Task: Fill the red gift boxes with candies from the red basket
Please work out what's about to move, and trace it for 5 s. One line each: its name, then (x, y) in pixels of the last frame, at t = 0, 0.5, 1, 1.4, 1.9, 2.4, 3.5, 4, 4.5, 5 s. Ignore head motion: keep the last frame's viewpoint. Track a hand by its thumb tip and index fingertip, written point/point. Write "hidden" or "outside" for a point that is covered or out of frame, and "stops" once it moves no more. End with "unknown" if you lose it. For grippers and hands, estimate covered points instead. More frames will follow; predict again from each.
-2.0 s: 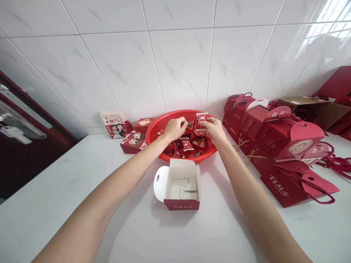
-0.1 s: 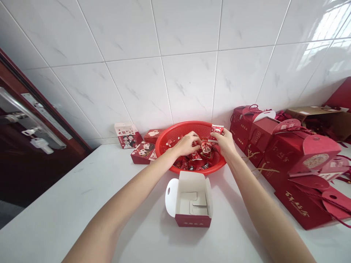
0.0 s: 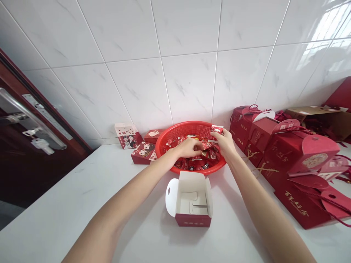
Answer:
handful of red and white wrapped candies: (216, 133) (212, 135) (212, 135) (211, 135) (211, 135) (212, 134) (206, 137) stops
left hand: (200, 153)/(202, 153) (190, 153)/(195, 148) (186, 147)/(192, 146) (191, 150)/(192, 153) (201, 168)/(200, 161) (193, 164)/(193, 158) (199, 140)/(196, 128) (201, 139)/(197, 137) (202, 142)/(199, 133) (201, 133)/(195, 139)
right hand: (210, 132)/(212, 130) (210, 133)/(209, 131) (210, 133)/(208, 131) (209, 132)/(208, 131) (209, 133)/(208, 132) (208, 133)/(207, 131) (203, 137)/(202, 134) (201, 137)/(201, 135) (201, 140)/(200, 135) (200, 142)/(201, 134)

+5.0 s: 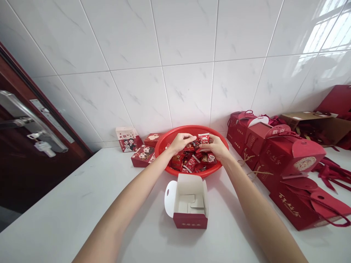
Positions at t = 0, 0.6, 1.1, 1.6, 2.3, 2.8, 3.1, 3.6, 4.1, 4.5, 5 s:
left hand: (199, 138)/(194, 142) (198, 136)/(193, 140) (197, 136)/(192, 140) (193, 153)/(192, 156) (186, 178)/(184, 171) (188, 172)/(186, 169) (186, 141)/(185, 145) (189, 140)/(179, 138) (189, 139)/(187, 131) (194, 143)/(192, 134) (197, 149)/(196, 146)

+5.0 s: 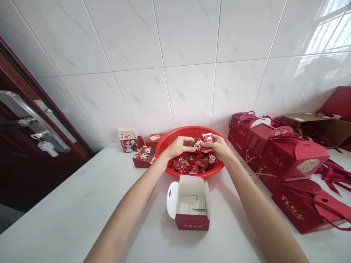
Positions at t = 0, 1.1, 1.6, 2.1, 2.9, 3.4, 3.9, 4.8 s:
handful of red and white wrapped candies: (206, 141) (193, 158) (184, 213) stops
right hand: (200, 144)/(203, 139) (183, 168)/(179, 162) (185, 170)/(183, 173) (198, 152)/(197, 154) (196, 160)/(196, 159) (196, 161)/(195, 160) (201, 165)/(195, 160) (207, 163)/(199, 162)

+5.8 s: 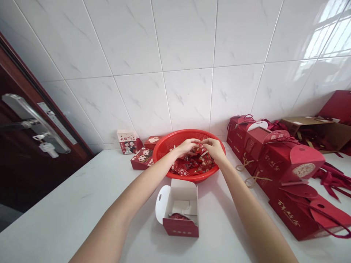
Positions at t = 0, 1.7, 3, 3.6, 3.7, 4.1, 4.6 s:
handful of red and gold wrapped candies: (202, 150) (196, 148) (195, 152) (196, 154) (197, 153) (198, 150) (195, 148)
left hand: (199, 146)/(202, 142) (188, 161)/(190, 160) (189, 165)/(189, 161) (196, 171)/(198, 170) (198, 173)/(201, 172) (201, 172)/(205, 174) (195, 154)/(194, 156)
right hand: (204, 145)/(200, 144) (198, 152)/(197, 155) (199, 157)/(196, 158) (200, 155)/(197, 155) (200, 156)/(197, 155) (201, 152)/(198, 152) (198, 149)/(198, 150)

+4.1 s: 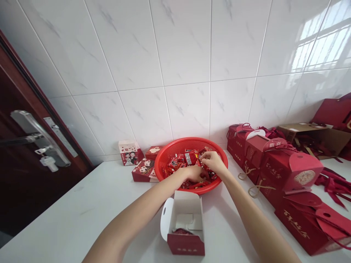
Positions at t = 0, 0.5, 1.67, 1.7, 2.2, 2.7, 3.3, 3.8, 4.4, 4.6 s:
left hand: (203, 182)/(208, 184) (197, 164)/(196, 166) (186, 187)/(186, 182) (185, 187)/(186, 182) (188, 174)/(189, 167) (184, 158)/(189, 151) (181, 187)/(187, 184) (192, 169)/(193, 169) (197, 164)/(195, 155) (196, 163)/(194, 155)

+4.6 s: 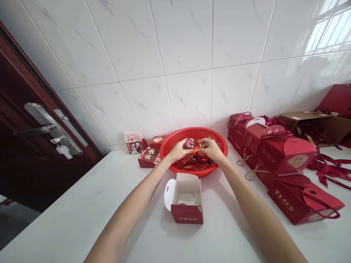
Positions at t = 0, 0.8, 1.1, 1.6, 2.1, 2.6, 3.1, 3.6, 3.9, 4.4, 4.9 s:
handful of red and gold wrapped candies: (195, 147) (204, 144) (204, 143) (203, 145) (194, 148) (182, 178) (179, 196) (179, 196) (179, 196) hidden hidden
left hand: (196, 150)/(195, 142) (194, 154)/(196, 158) (194, 168)/(198, 169) (192, 155)/(198, 152) (188, 146)/(196, 142) (174, 140)/(179, 134) (175, 175)/(178, 178) (176, 192)/(184, 180) (179, 197)/(191, 175) (184, 208)/(189, 195) (190, 198)/(197, 179)
right hand: (199, 150)/(197, 144) (207, 141)/(205, 138) (207, 141)/(205, 138) (205, 140)/(204, 139) (195, 144)/(197, 147) (186, 171)/(187, 169) (184, 182)/(177, 184) (200, 196)/(201, 190) (196, 199)/(200, 196) (198, 200)/(197, 180) (195, 205)/(192, 199)

